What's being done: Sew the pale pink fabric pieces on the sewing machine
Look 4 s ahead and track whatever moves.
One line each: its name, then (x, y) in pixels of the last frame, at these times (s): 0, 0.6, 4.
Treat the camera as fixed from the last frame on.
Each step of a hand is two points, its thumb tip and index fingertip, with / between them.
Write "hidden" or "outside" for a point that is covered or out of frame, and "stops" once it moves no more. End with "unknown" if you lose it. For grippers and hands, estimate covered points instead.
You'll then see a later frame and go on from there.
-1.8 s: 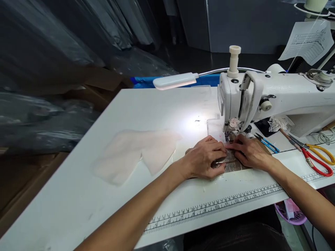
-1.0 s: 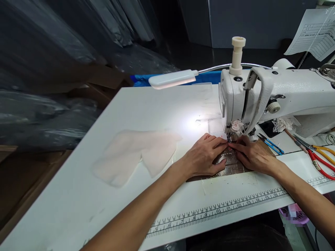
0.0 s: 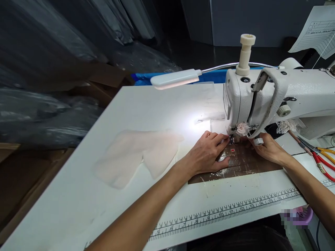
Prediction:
sheer pale pink fabric piece: (221, 130) (218, 125) (206, 102)
left hand: (229, 157)/(230, 142) (228, 153)/(231, 133) (198, 108)/(203, 93)

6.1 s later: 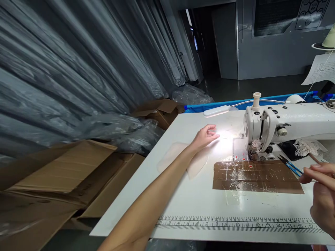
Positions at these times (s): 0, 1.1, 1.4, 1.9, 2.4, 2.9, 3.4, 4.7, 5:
sheer pale pink fabric piece: hidden (191, 157) (234, 176) (264, 211) (250, 168) (255, 171) (241, 177) (240, 173) (240, 173)
left hand: (218, 135)/(215, 128) (181, 148)/(185, 148) (236, 188)/(241, 185) (249, 198)/(259, 191) (242, 163)/(240, 156) (251, 189)/(250, 179) (239, 170)/(240, 162) (235, 173)/(230, 156) (235, 177)/(232, 157)
right hand: (311, 180)/(298, 169) (274, 182)/(266, 179) (250, 179)/(246, 193) (260, 218)/(259, 222) (255, 176)/(260, 162) (265, 164)/(272, 165) (242, 173)/(240, 167) (256, 177)/(246, 169) (256, 177)/(247, 167)

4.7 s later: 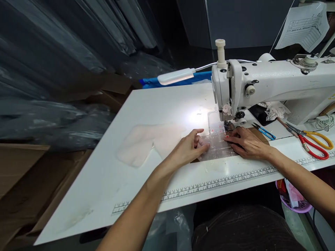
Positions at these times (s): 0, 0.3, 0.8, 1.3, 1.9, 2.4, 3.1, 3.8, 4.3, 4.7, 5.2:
sheer pale pink fabric piece: (216, 145) (216, 145) (218, 144) (218, 144) (221, 144) (221, 143) (222, 141) (222, 141) (223, 142) (224, 139) (225, 137)
left hand: (210, 145)/(205, 131) (211, 148)/(207, 132) (210, 147)/(206, 132) (211, 147)/(207, 132) (215, 139)/(218, 140) (223, 138)/(225, 134) (222, 136)/(225, 128) (223, 137)/(224, 128) (224, 137)/(224, 128) (224, 141)/(226, 139) (224, 138)/(224, 133)
right hand: (231, 146)/(222, 140) (232, 145)/(223, 139) (234, 145)/(225, 145) (235, 147)/(225, 148) (236, 150)/(225, 152) (235, 144)/(225, 142) (233, 142)/(224, 138) (234, 141)/(223, 139) (235, 141)/(224, 139) (235, 140)/(225, 139) (234, 141)/(224, 136)

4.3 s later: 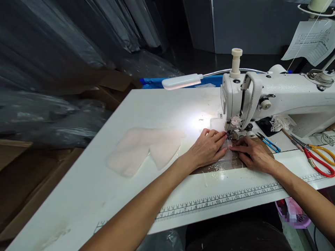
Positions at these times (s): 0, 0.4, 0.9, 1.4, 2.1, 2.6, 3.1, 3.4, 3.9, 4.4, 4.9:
sheer pale pink fabric piece: (226, 152) (227, 149) (228, 148) (221, 141) (218, 143) (218, 141) (221, 145) (226, 146) (226, 141) stops
left hand: (227, 147)/(227, 137) (227, 152)/(229, 150) (227, 149)/(227, 142) (216, 128)/(210, 132) (209, 121)/(208, 122) (203, 120)/(204, 121) (218, 124)/(221, 121) (224, 157)/(232, 150) (225, 146)/(227, 146) (228, 153)/(229, 155) (230, 154)/(230, 156)
right hand: (239, 152)/(227, 149) (239, 152)/(228, 149) (238, 152)/(227, 145) (239, 152)/(229, 147) (239, 152)/(228, 148) (239, 152)/(228, 147) (239, 154)/(229, 151) (242, 147)/(235, 147) (242, 148)/(233, 147) (243, 148)/(232, 150) (237, 145)/(228, 143)

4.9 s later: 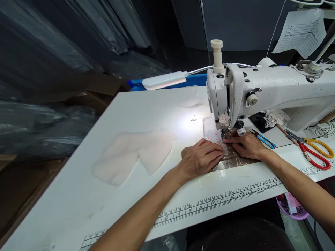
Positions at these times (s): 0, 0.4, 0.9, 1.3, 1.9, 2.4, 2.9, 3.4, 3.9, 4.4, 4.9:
sheer pale pink fabric piece: (219, 142) (218, 143) (219, 142) (217, 140) (216, 138) (214, 135) (211, 127) (208, 124) (202, 127) (198, 113) (170, 117)
left hand: (223, 154)/(224, 155) (223, 154)/(224, 156) (223, 162)/(223, 161) (219, 162)/(223, 157) (217, 159)/(222, 148) (218, 156)/(222, 142) (220, 153)/(219, 137) (218, 146)/(219, 133) (220, 149)/(217, 132) (205, 109)/(198, 114) (171, 109)/(169, 114)
right hand: (232, 143)/(222, 142) (232, 143)/(222, 143) (232, 148)/(223, 149) (231, 147)/(222, 145) (230, 147)/(222, 142) (231, 146)/(221, 142) (234, 135)/(234, 141) (236, 134)/(236, 138) (237, 135)/(237, 140) (235, 133)/(235, 140) (212, 167)/(198, 171)

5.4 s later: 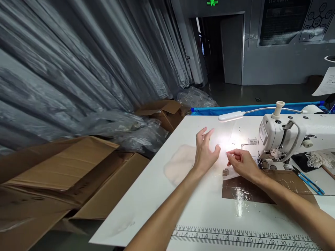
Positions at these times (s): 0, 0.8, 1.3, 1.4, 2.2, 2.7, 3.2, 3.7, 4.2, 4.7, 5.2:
sheer pale pink fabric piece: (226, 160) (226, 146) (226, 151) (226, 151) (241, 183) (256, 184) (260, 182) (259, 185) (255, 180) stops
blue thread snips: (309, 181) (309, 181) (309, 181) (309, 181) (309, 181) (309, 181) (309, 181) (314, 179) (263, 191) (254, 190) (256, 191)
left hand: (218, 145)/(215, 129) (225, 145)/(229, 133) (228, 146)/(229, 135) (226, 146)/(227, 134) (242, 182)/(245, 160) (252, 196)/(251, 172) (254, 195)/(254, 184) (256, 195)/(253, 173) (255, 195)/(253, 172) (253, 195)/(252, 171) (254, 194)/(251, 169)
right hand: (226, 154)/(223, 155) (233, 149)/(230, 148) (232, 148)/(231, 152) (232, 148)/(231, 153) (250, 186)/(250, 194) (306, 187)/(296, 181) unknown

